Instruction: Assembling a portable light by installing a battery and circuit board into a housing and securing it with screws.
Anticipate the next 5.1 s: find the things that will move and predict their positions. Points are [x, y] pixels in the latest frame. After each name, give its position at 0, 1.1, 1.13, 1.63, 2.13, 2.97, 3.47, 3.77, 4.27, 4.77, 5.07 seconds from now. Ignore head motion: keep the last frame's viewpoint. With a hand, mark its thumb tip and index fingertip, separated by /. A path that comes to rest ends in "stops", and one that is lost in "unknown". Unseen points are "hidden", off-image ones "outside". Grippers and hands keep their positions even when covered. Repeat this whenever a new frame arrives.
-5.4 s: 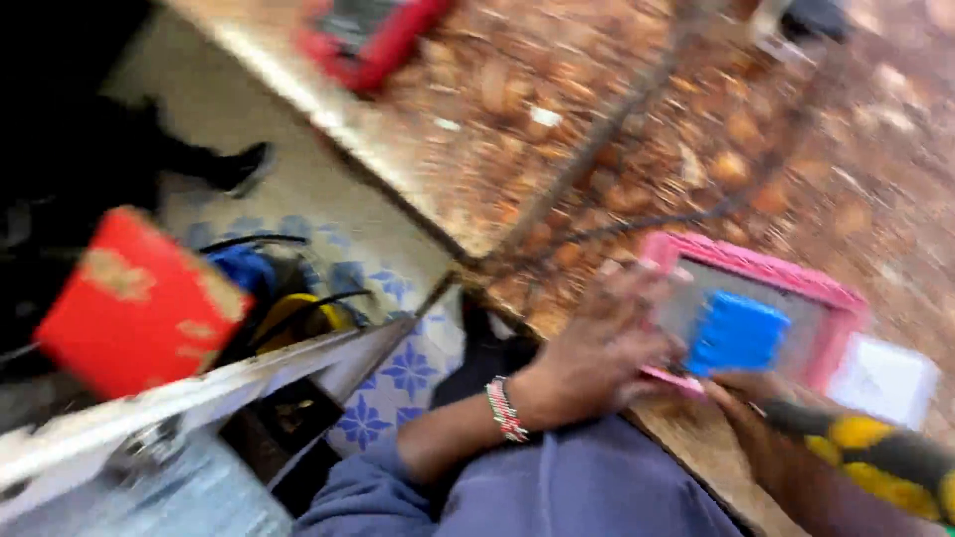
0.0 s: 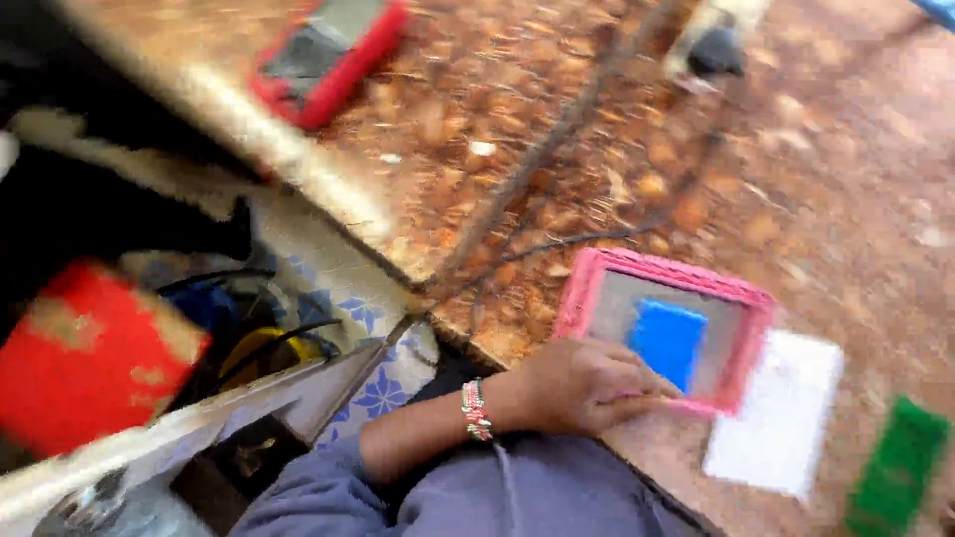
yellow and black screwdriver: hidden [949, 442] [951, 442] outside outside outside outside outside outside outside [915, 361]
pink light housing with blue battery: [664, 331] [687, 326] [687, 326] [681, 331] [671, 334] [660, 338] [641, 336] stops
left hand: [663, 406]/[679, 397] [602, 311]/[602, 279] [603, 313]/[603, 281] [645, 418]/[651, 296] [629, 388]/[620, 259] [626, 387]/[622, 264] [628, 401]/[639, 265] [712, 345]/[731, 277] [790, 333]/[821, 325] [780, 327]/[802, 322] [769, 329]/[791, 324]

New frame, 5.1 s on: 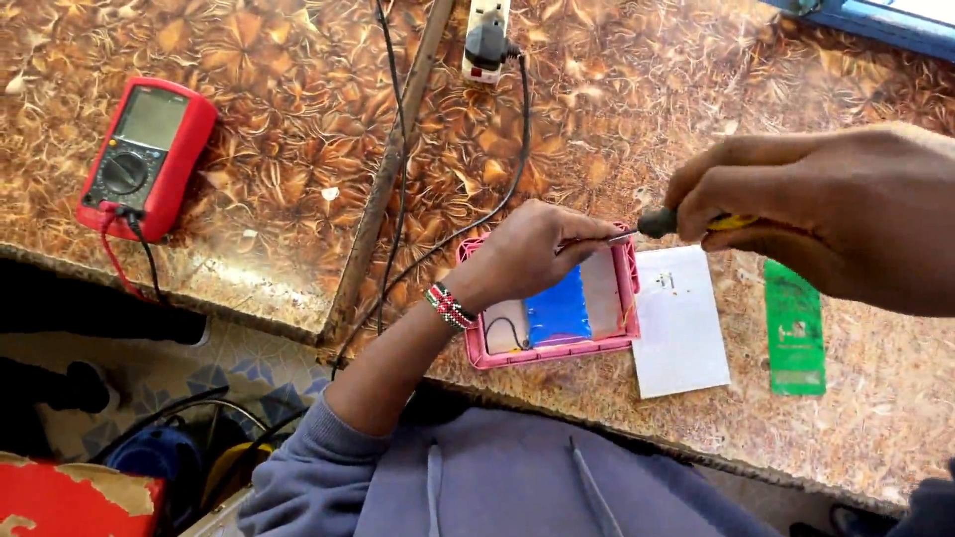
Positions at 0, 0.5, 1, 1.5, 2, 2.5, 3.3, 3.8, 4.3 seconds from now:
yellow and black screwdriver: [664, 221] [668, 210] [669, 202] [704, 187] [719, 174] [686, 151] [616, 267] [573, 288] [535, 311]
left hand: [604, 244]/[623, 234] [591, 243]/[616, 229] [582, 262]/[587, 220] [541, 354]/[503, 243] [540, 346]/[505, 240] [541, 348]/[502, 240] [543, 349]/[502, 243] stops
right hand: [718, 254]/[679, 232] [697, 244]/[689, 173] [693, 225]/[700, 150] [697, 230]/[677, 225] [740, 271]/[699, 278] [690, 194]/[633, 161] [740, 294]/[694, 322] [583, 324]/[557, 347] [539, 348]/[517, 370]

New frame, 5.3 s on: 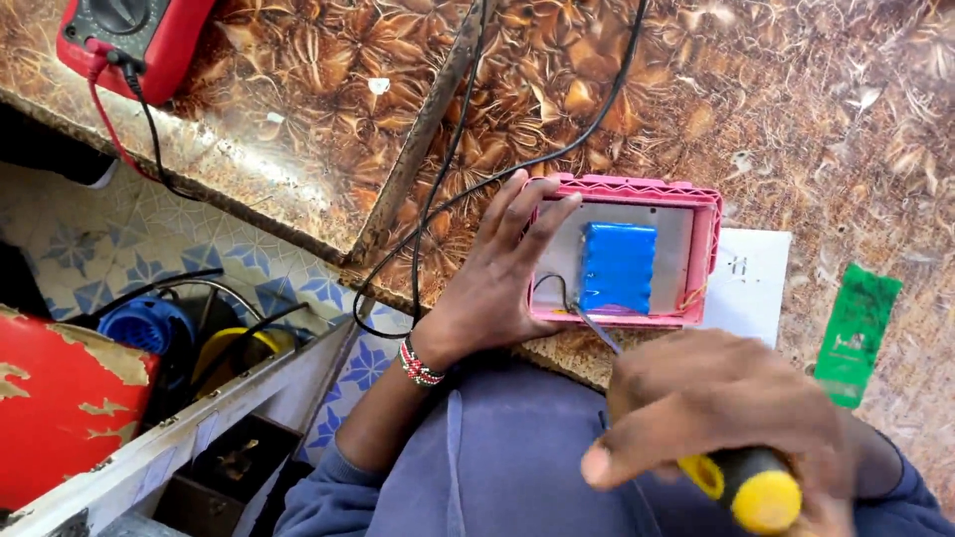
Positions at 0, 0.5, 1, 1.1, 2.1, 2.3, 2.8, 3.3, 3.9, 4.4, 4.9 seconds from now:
yellow and black screwdriver: [694, 455] [753, 351] [870, 222] [866, 217] [921, 195] [942, 199] [932, 65] [675, 108] [674, 90] stops
pink light housing with blue battery: [622, 252] [622, 256] [626, 256] [628, 254] [628, 250] [629, 257] [628, 261] [629, 260] [632, 256] stops
left hand: [595, 327]/[577, 199] [591, 325]/[576, 200] [591, 328]/[581, 200] [593, 328]/[582, 199] [589, 321]/[582, 196] [595, 327]/[583, 199] [592, 330]/[593, 215] [586, 328]/[594, 219] [594, 327]/[577, 193] [605, 325]/[585, 191] [593, 325]/[591, 197]
right hand: [787, 520]/[601, 475] [878, 481]/[870, 449] outside outside outside/[903, 200] outside/[944, 169] outside [717, 150]/[740, 98] [612, 317]/[621, 215] [663, 300]/[683, 220] [671, 357]/[794, 299]

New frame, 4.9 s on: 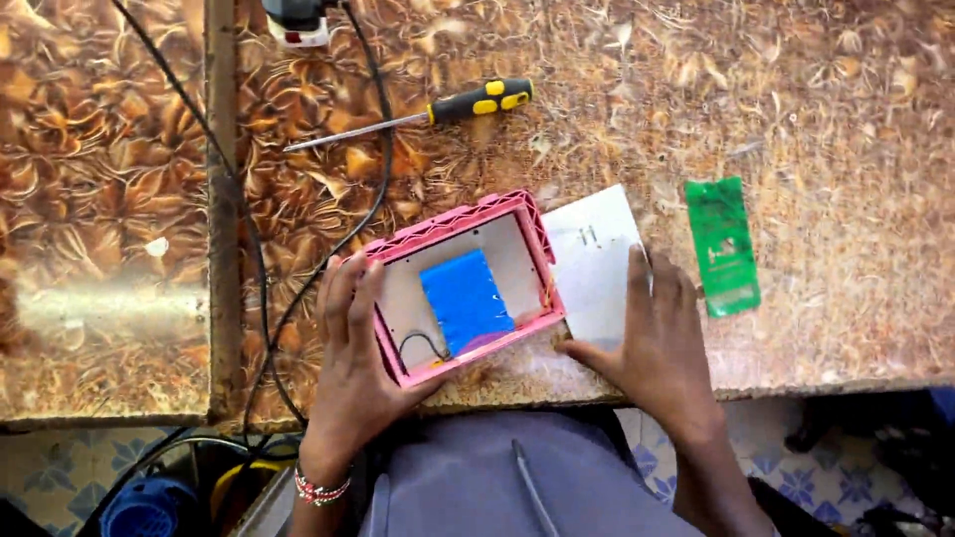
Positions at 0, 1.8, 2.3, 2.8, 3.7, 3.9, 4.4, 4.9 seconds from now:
right hand: [562, 348]/[635, 248] outside outside outside outside outside outside outside

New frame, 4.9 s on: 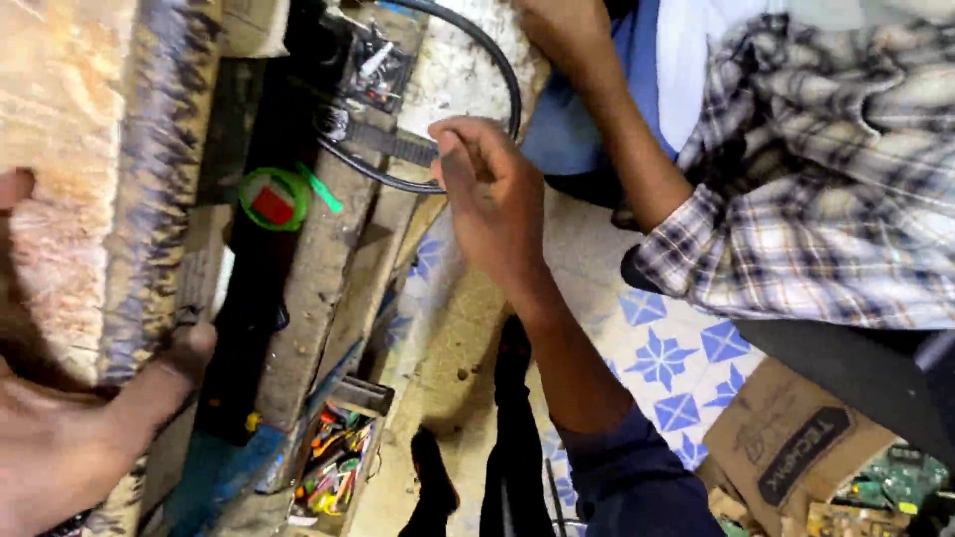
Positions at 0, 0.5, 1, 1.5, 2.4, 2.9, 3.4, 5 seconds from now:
right hand: [446, 144]/[431, 135] outside outside outside unknown

